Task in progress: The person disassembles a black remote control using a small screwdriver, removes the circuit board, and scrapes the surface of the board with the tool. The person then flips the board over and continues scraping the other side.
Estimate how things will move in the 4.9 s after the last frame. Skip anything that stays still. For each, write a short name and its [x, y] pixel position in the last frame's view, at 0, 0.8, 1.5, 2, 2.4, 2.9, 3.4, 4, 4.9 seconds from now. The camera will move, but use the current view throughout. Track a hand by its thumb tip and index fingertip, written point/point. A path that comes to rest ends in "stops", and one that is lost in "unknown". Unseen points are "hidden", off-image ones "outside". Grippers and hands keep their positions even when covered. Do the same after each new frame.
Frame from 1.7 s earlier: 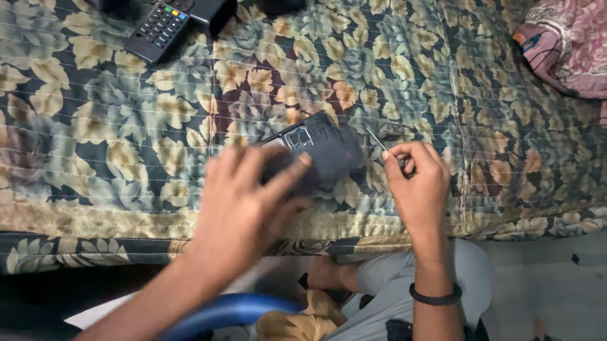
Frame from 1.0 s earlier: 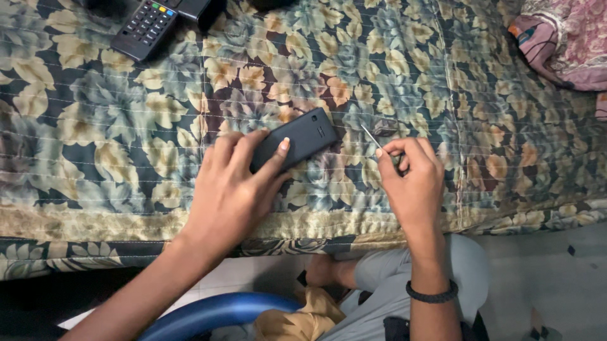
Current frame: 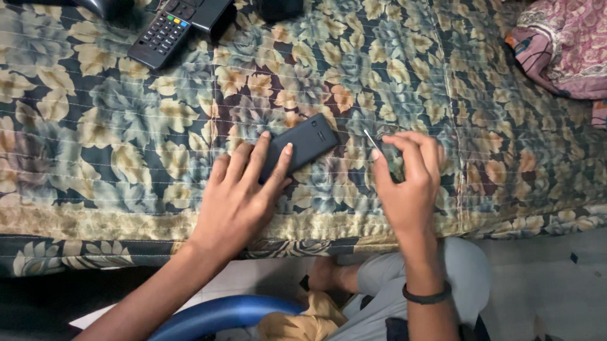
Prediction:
dark grey mobile phone: [297, 148] [293, 168] [293, 165] [292, 170] [292, 173] [293, 170] [304, 169] stops
left hand: [281, 184]/[285, 146] [260, 183]/[261, 158] [266, 195]/[255, 158] [261, 183]/[259, 160] [272, 196]/[272, 163] [271, 192]/[274, 163] [278, 189]/[282, 161] [281, 195]/[284, 164] [280, 194]/[282, 163]
right hand: [377, 154]/[388, 139] [319, 169]/[320, 154] [321, 166]/[327, 151] [320, 169]/[327, 158] [313, 181]/[316, 155] [425, 142]/[457, 105] [478, 131]/[510, 127] [513, 140]/[551, 129] [510, 131]/[545, 124]

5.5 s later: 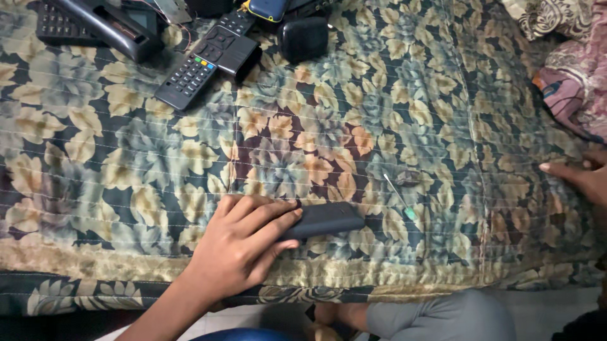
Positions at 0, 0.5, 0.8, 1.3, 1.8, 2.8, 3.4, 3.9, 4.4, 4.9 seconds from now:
dark grey mobile phone: [317, 221] [315, 220] [315, 220] [316, 221] [316, 217] [170, 107] [43, 101] stops
small green-handled screwdriver: [399, 196] [399, 196] [399, 196] [399, 196] [399, 196] [391, 193] [405, 198] [429, 191] [437, 189] [425, 192]
black remote control (front shell with coloured buttons): [204, 62] [204, 62] [204, 62] [204, 62] [204, 62] [204, 62] [179, 46] [181, 57] [310, 188] [316, 222]
left hand: [292, 245]/[298, 212] [292, 244]/[295, 211] [291, 243]/[294, 211] [290, 243]/[293, 212] [293, 239]/[294, 209] [168, 121]/[173, 120] [134, 102]/[116, 69] [139, 93]/[143, 60] [272, 214]/[272, 199] [299, 274]/[293, 214]
right hand: [538, 166]/[567, 168] [540, 172]/[565, 185] [539, 194]/[589, 180] [535, 159]/[576, 168] [524, 143]/[532, 150] [382, 191]/[404, 175] [403, 195]/[413, 176] [431, 183]/[438, 171] [439, 185]/[439, 178] [428, 188]/[432, 177]

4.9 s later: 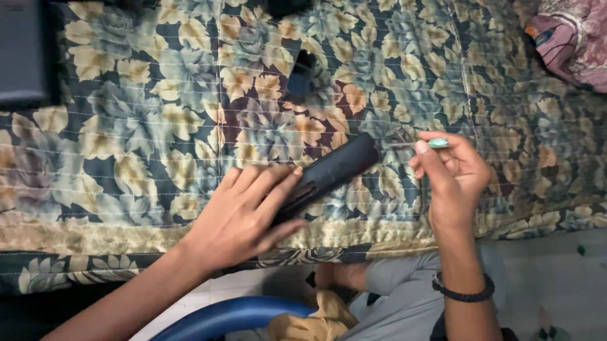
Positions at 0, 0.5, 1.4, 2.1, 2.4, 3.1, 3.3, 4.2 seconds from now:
small green-handled screwdriver: [417, 144] [380, 174] [338, 198] [340, 198] [337, 206] [340, 208] [333, 207] [384, 190]
left hand: [301, 226]/[293, 169] [293, 203]/[284, 173] [289, 206]/[290, 177] [289, 207]/[290, 179] [302, 211]/[306, 173] [289, 211]/[308, 174] [296, 203]/[300, 172] [292, 209]/[303, 172]
right hand: [420, 145]/[423, 135] [385, 179]/[391, 172] [340, 203]/[342, 200] [344, 201]/[346, 197] [340, 209]/[342, 207] [334, 208]/[346, 208] [329, 203]/[337, 206] [375, 185]/[382, 184]

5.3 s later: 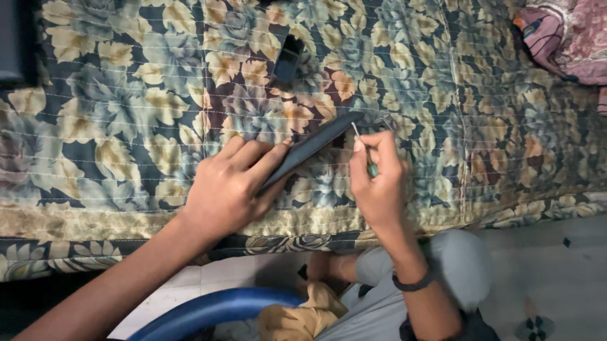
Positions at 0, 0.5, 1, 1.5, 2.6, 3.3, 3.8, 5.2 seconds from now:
small green-handled screwdriver: [364, 149] [305, 193] [304, 200] [305, 205] [309, 204] [365, 169] [350, 182] [337, 183]
black remote control (front shell with coloured buttons): [303, 152] [300, 154] [301, 155] [303, 158] [300, 161] [248, 167] [245, 166] [252, 156]
left hand: [281, 179]/[284, 143] [275, 184]/[284, 147] [275, 186]/[284, 147] [270, 183]/[284, 147] [270, 196]/[280, 150] [248, 205]/[250, 138] [230, 166]/[231, 146] [235, 161]/[237, 148]
right hand: [359, 146]/[363, 146] [304, 196]/[301, 183] [298, 197]/[299, 187] [295, 201]/[297, 197] [300, 202]/[303, 200] [359, 163]/[356, 164] [342, 177]/[342, 175] [332, 174]/[326, 165]

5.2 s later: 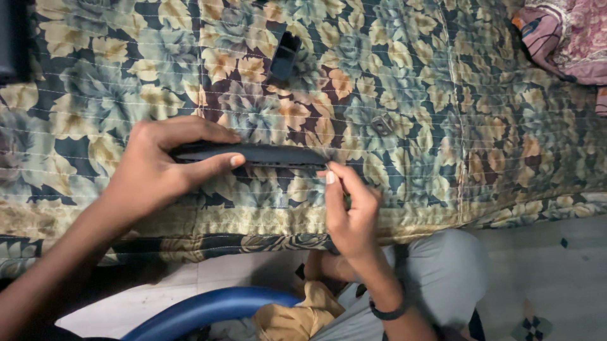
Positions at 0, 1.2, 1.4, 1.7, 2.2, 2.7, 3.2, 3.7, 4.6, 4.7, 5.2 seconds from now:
small green-handled screwdriver: [337, 185] [373, 157] [364, 163] [353, 182] stops
black remote control (front shell with coloured buttons): [249, 156] [251, 154] [249, 151] [246, 165] [270, 196] [219, 143] [205, 142] stops
black remote back shell: hidden hidden hidden hidden [304, 174] [316, 156] [296, 155] [321, 147] [376, 91] [375, 88] [373, 104]
green and brown circuit board: hidden hidden hidden hidden [305, 177] [310, 155] [287, 158] [251, 155] [249, 154] [250, 153] [127, 63]
left hand: [233, 161]/[236, 148] [212, 183]/[209, 123] [220, 180]/[214, 105] [235, 173]/[226, 110] [254, 170]/[253, 119] [175, 96]/[167, 63] [294, 186]/[272, 123] [255, 168]/[256, 120] [245, 160]/[259, 135] [247, 156]/[257, 128] [119, 75]/[127, 58]
right hand: [332, 176]/[326, 166] [365, 151]/[366, 142] [354, 156]/[357, 137] [312, 194]/[318, 153] [329, 180]/[321, 200] [330, 162]/[310, 165] [297, 189]/[300, 149] [332, 176]/[327, 141] [374, 142]/[390, 100] [366, 146]/[382, 100] [362, 147]/[371, 113]

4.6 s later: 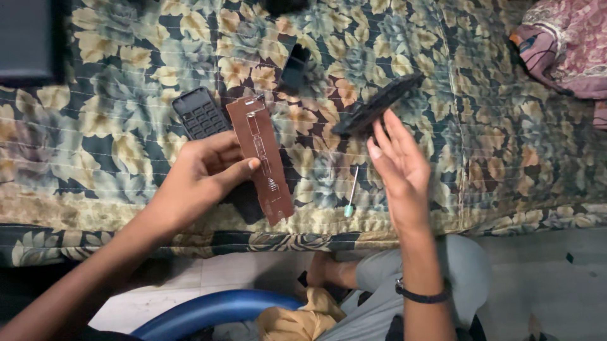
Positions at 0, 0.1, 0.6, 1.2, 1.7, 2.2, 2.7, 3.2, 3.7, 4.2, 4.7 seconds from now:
small green-handled screwdriver: [353, 192] [353, 192] [353, 192] [365, 173] [307, 165] [310, 163] [314, 164] [306, 159] stops
green and brown circuit board: [261, 159] [262, 159] [155, 74] [307, 171] [297, 179] [296, 174] [301, 175] stops
left hand: [257, 164]/[271, 142] [259, 160]/[268, 135] [149, 84]/[155, 70] [300, 234]/[302, 152] [278, 252]/[290, 164] [283, 245]/[289, 163] [285, 244]/[292, 188] [283, 241]/[292, 190] [288, 240]/[291, 189] stops
right hand: [376, 151]/[391, 113] [369, 154]/[384, 113] [365, 155]/[374, 124] [359, 183]/[354, 188] [302, 172]/[309, 182] [304, 169]/[309, 181] [310, 170]/[311, 181] [302, 165]/[309, 177] [299, 168]/[310, 179] [301, 167]/[312, 177] [305, 166]/[316, 176]

